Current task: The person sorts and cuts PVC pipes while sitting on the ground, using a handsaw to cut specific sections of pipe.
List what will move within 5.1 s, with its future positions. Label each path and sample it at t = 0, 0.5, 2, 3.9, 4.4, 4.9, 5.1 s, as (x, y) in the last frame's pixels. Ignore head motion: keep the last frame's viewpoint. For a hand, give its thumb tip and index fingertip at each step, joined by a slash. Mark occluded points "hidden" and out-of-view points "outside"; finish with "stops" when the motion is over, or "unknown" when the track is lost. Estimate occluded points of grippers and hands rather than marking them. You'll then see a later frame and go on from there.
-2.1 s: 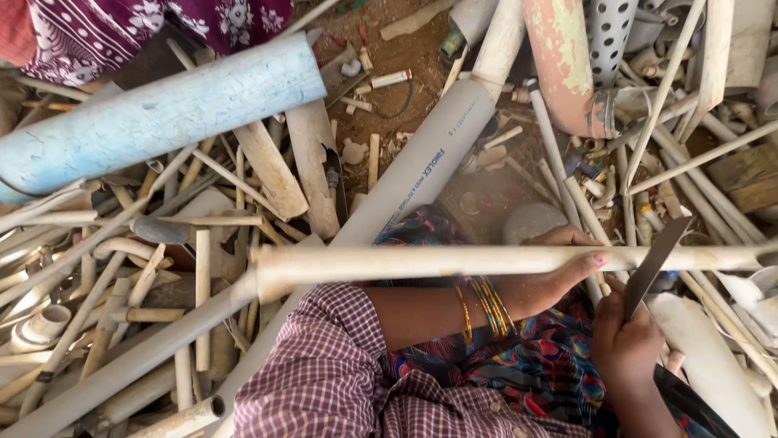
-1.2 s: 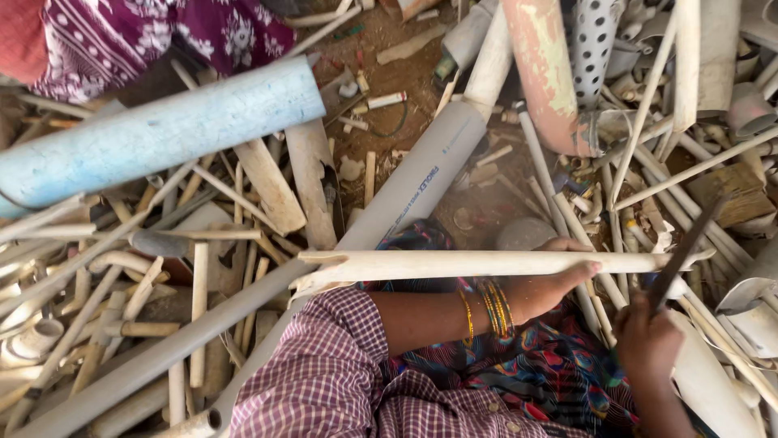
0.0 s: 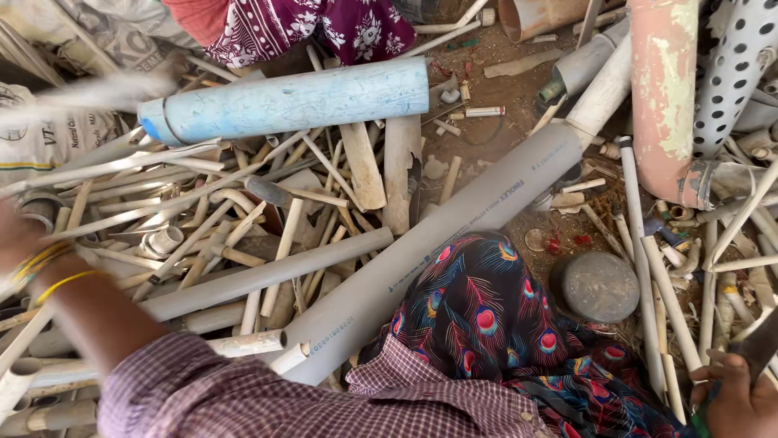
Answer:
knife with green and blue handle: (748, 359) hidden (717, 354) hidden outside (626, 331) (660, 334)
long stained cream pipe: hidden hidden hidden outside (700, 197) (633, 209) (623, 231)
left hand: (219, 169)/(215, 159) (475, 151)/(491, 140) (615, 366)/(631, 346) (673, 329)/(702, 286) (653, 295)/(662, 272) (653, 287)/(657, 265) (648, 293)/(656, 271)
right hand: (735, 359)/(712, 363) outside (693, 338)/(699, 336) outside outside (612, 347)/(633, 327) (645, 351)/(672, 325)

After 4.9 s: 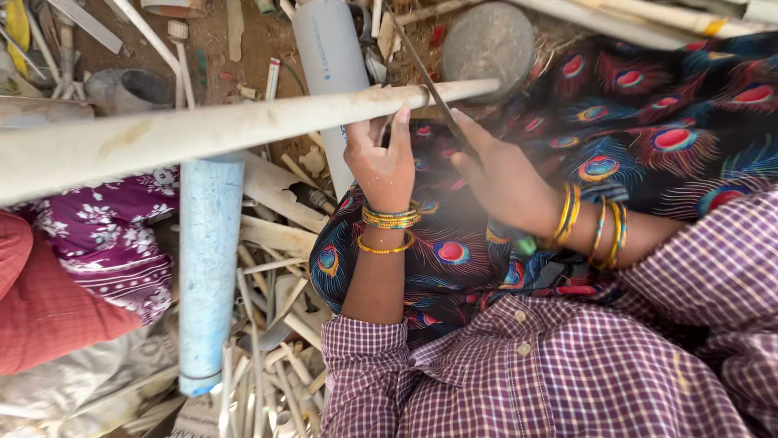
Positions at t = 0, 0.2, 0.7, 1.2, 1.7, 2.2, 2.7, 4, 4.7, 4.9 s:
knife with green and blue handle: (459, 134) (447, 130) (437, 133) (455, 128) (456, 135) (449, 130) (443, 135) (438, 136) (466, 132) (455, 134)
long stained cream pipe: (298, 117) (319, 136) (321, 147) (327, 146) (330, 147) (318, 150) (315, 157) (303, 169) (317, 167) (316, 168)
left hand: (402, 108)/(382, 91) (406, 116)/(386, 97) (403, 119)/(384, 104) (401, 122)/(385, 105) (405, 123)/(382, 111) (402, 126)/(380, 106) (407, 128)/(389, 106) (408, 117)/(387, 102) (409, 123)/(385, 116) (407, 123)/(382, 123)
right hand: (464, 163)/(464, 117) (456, 159)/(445, 110) (449, 168)/(439, 125) (458, 160)/(457, 117) (462, 163)/(462, 128) (460, 167)/(456, 134) (453, 172)/(444, 130) (453, 183)/(438, 133) (465, 158)/(463, 120) (457, 175)/(451, 129)

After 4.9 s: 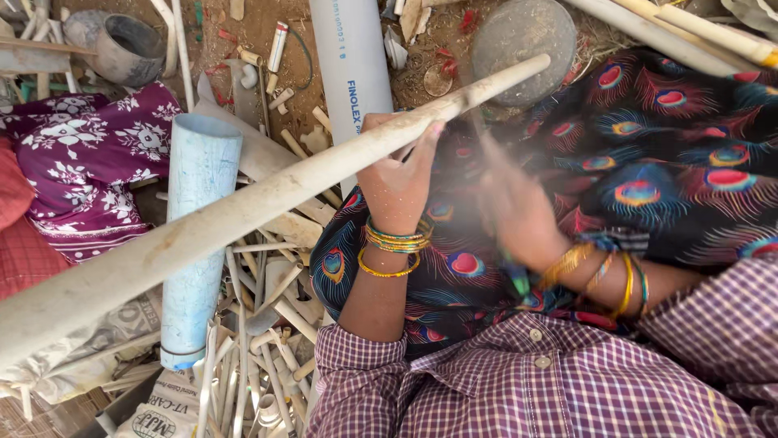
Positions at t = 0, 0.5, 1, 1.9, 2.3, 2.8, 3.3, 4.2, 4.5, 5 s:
knife with green and blue handle: (484, 140) (468, 149) (484, 138) (502, 130) (505, 140) (487, 118) (486, 126) (517, 118) (510, 125) (484, 126)
long stained cream pipe: (334, 164) (340, 159) (346, 170) (324, 154) (325, 90) (275, 108) (300, 81) (307, 58) (286, 103) (300, 139)
left hand: (437, 125)/(410, 122) (438, 121)/(413, 114) (444, 131)/(422, 110) (447, 114)/(435, 99) (468, 99)/(453, 82) (418, 94)/(404, 76) (450, 93)/(445, 85) (470, 88)/(456, 82) (458, 100)/(445, 91) (443, 97)/(419, 93)
right hand: (482, 184)/(480, 133) (484, 204)/(477, 154) (478, 171)/(475, 120) (507, 160)/(501, 122) (511, 171)/(497, 132) (480, 120)/(469, 110) (492, 155)/(479, 124) (506, 116)/(497, 112) (508, 130)/(498, 129) (489, 164)/(478, 126)

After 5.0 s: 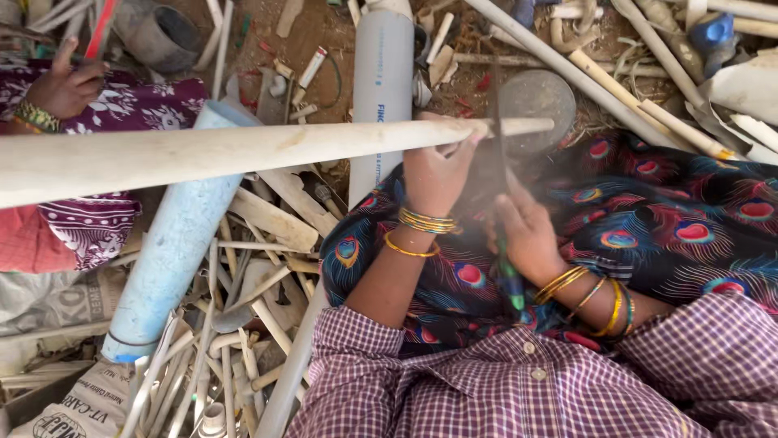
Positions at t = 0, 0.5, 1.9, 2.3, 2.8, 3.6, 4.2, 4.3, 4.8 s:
knife with green and blue handle: (502, 170) (522, 172) (504, 173) (506, 173) (512, 173) (500, 176) (502, 172) (495, 171) (513, 177)
long stained cream pipe: (346, 140) (362, 145) (384, 157) (388, 147) (382, 152) (367, 142) (360, 147) (358, 147) (363, 152)
left hand: (481, 134)/(461, 126) (483, 135)/(456, 132) (477, 151)/(469, 132) (477, 147)/(463, 127) (477, 149)/(461, 129) (468, 141)/(453, 123) (466, 149)/(459, 124) (469, 153)/(460, 128) (471, 156)/(466, 132)
right hand: (501, 203)/(496, 169) (517, 186)/(510, 165) (498, 205)/(501, 167) (498, 201)/(502, 161) (504, 195)/(505, 163) (496, 203)/(496, 171) (498, 208)/(504, 166) (490, 210)/(494, 172) (502, 188)/(507, 160)

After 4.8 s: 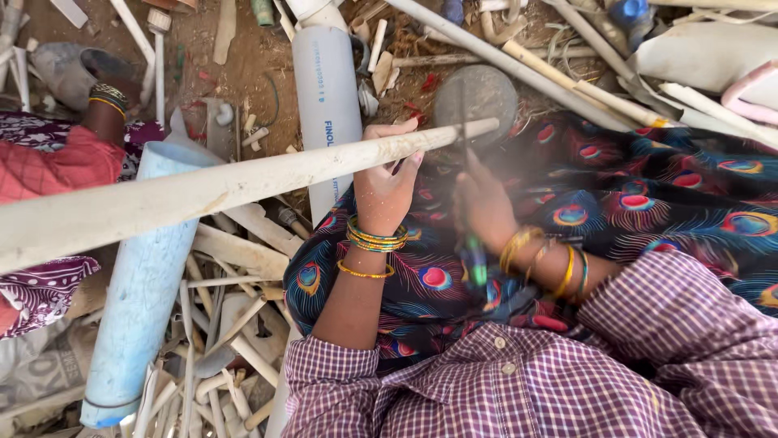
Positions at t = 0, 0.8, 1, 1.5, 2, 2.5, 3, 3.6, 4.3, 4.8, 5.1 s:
knife with green and blue handle: (467, 164) (462, 161) (470, 161) (470, 163) (496, 145) (502, 147) (491, 130) (448, 215) (492, 192) (522, 168) (470, 209)
long stained cream pipe: (310, 167) (312, 155) (308, 158) (314, 159) (322, 144) (350, 140) (339, 186) (338, 250) (348, 254) (350, 258) (348, 272)
left hand: (419, 153)/(409, 130) (411, 136)/(392, 122) (416, 136)/(394, 122) (415, 132)/(393, 133) (420, 130)/(401, 119) (490, 149)/(478, 113) (460, 134)/(448, 116) (358, 234)/(351, 226) (382, 226)/(367, 218) (389, 231)/(368, 222) (397, 229)/(373, 227)
right hand: (458, 178)/(459, 148) (457, 184)/(453, 149) (458, 178)/(454, 151) (457, 204)/(464, 197) (486, 148)/(485, 134) (493, 150)/(487, 137) (485, 138)/(487, 107) (473, 250)/(461, 207) (522, 183)/(520, 130) (522, 176)/(518, 123) (482, 218)/(455, 178)

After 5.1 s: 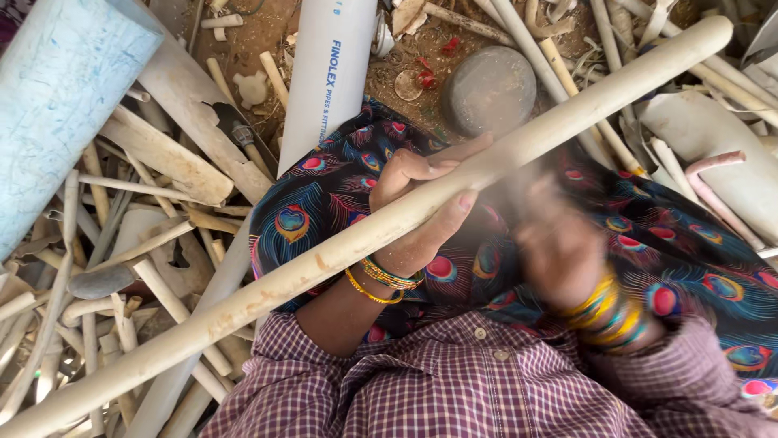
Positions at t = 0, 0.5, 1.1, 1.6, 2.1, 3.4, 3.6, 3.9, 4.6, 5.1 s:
knife with green and blue handle: (537, 195) (603, 159) (604, 159) (529, 195) (523, 190) (649, 142) (537, 171) (475, 202) (623, 153) (481, 195)
long stained cream pipe: (389, 223) (379, 229) (390, 211) (391, 225) (402, 211) (442, 201) (436, 194) (430, 187) (428, 195) (416, 193)
left hand: (468, 191)/(442, 179) (467, 199)/(446, 177) (458, 197)/(433, 172) (469, 210)/(449, 186) (465, 205)/(438, 177) (460, 216)/(432, 191) (452, 213)/(425, 182) (436, 206)/(420, 171) (432, 205)/(431, 171) (424, 193)/(424, 160)
right hand: (539, 208)/(542, 157) (593, 185)/(615, 132) (539, 219)/(543, 179) (520, 227)/(530, 176) (534, 226)/(549, 164) (619, 175)/(645, 114) (583, 189)/(603, 133) (492, 255)/(503, 197) (601, 194)/(620, 141) (518, 238)/(524, 190)

